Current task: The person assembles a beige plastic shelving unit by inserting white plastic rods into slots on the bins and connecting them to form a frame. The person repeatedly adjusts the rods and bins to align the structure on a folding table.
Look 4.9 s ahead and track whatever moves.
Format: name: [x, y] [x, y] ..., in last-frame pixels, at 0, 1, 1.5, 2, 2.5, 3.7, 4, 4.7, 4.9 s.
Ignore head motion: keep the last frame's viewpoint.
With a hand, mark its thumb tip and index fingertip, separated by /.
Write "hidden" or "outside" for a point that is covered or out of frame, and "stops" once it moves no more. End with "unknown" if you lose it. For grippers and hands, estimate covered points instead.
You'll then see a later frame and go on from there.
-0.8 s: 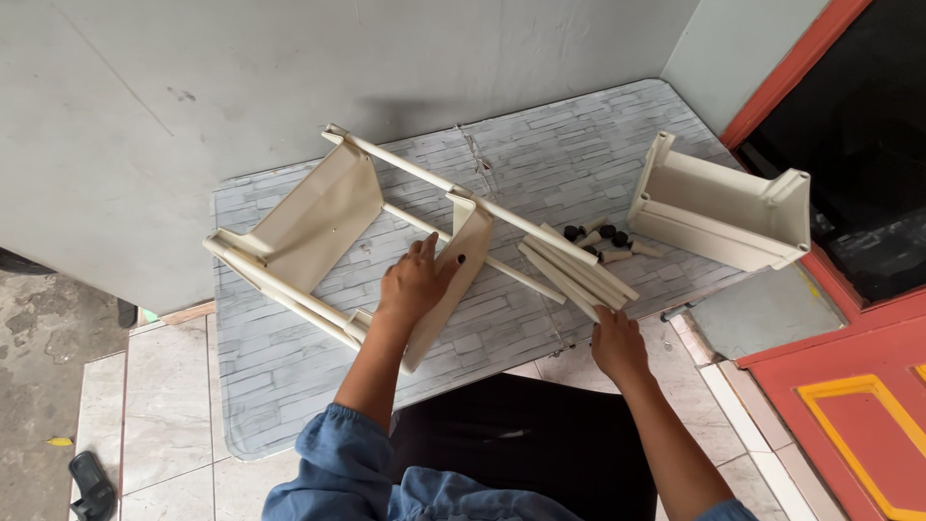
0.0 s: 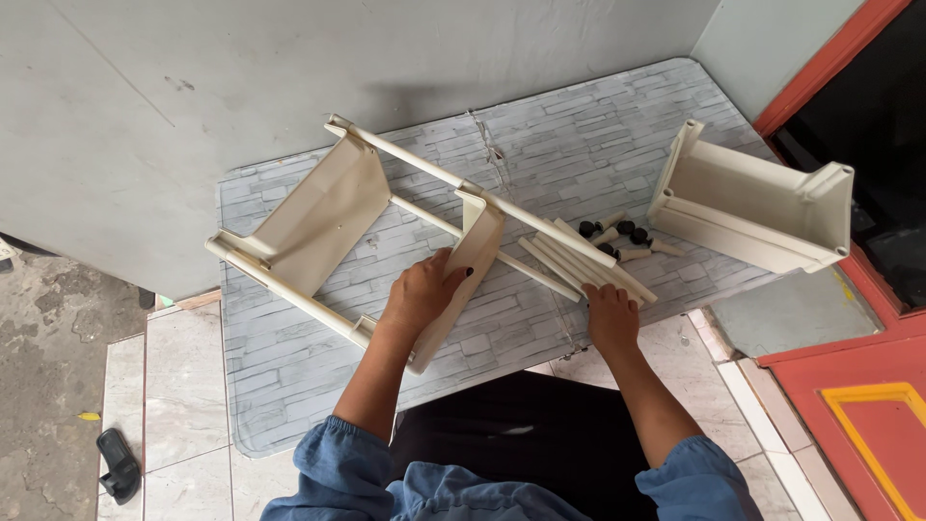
beige plastic shelf frame with two bins and rods: [398, 243] [405, 241] [410, 215] [409, 206] [406, 208] [401, 238] stops
left hand: [466, 271]/[451, 251] [460, 288]/[450, 278] [447, 291]/[430, 294] [437, 296]/[432, 294] [445, 320]/[437, 301] [411, 254]/[422, 271] [414, 259]/[422, 276] stops
right hand: [594, 306]/[586, 288] [612, 262]/[602, 250] [600, 283]/[596, 262] [560, 312]/[552, 292] [556, 350]/[551, 328] [529, 395]/[558, 390] [535, 389]/[558, 384] [542, 383]/[556, 400] [541, 380]/[547, 392]

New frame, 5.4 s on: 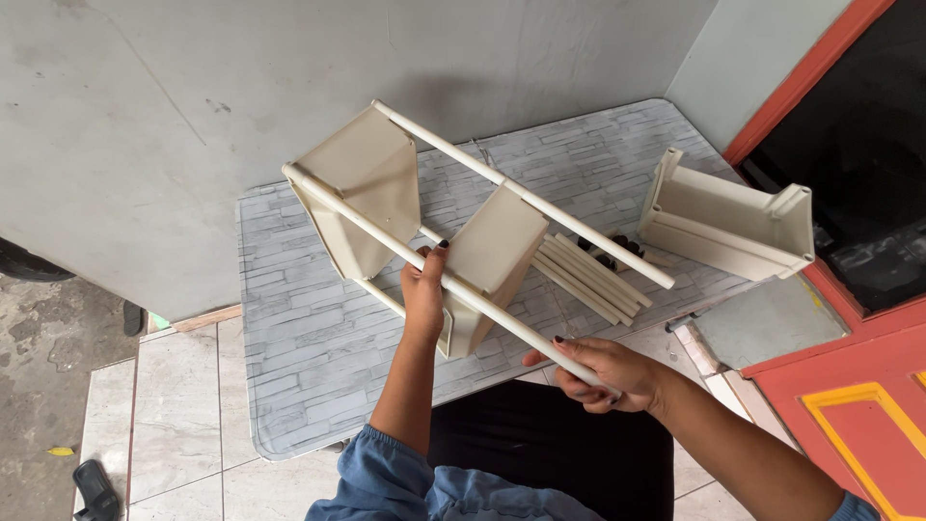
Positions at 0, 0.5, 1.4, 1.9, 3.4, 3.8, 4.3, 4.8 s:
right hand: [556, 340]/[526, 369] [555, 343]/[554, 372] [559, 346]/[535, 372] [552, 364]/[570, 360] [550, 359]/[559, 368] [561, 343]/[561, 377] [552, 365]/[570, 369] [552, 364]/[569, 366]

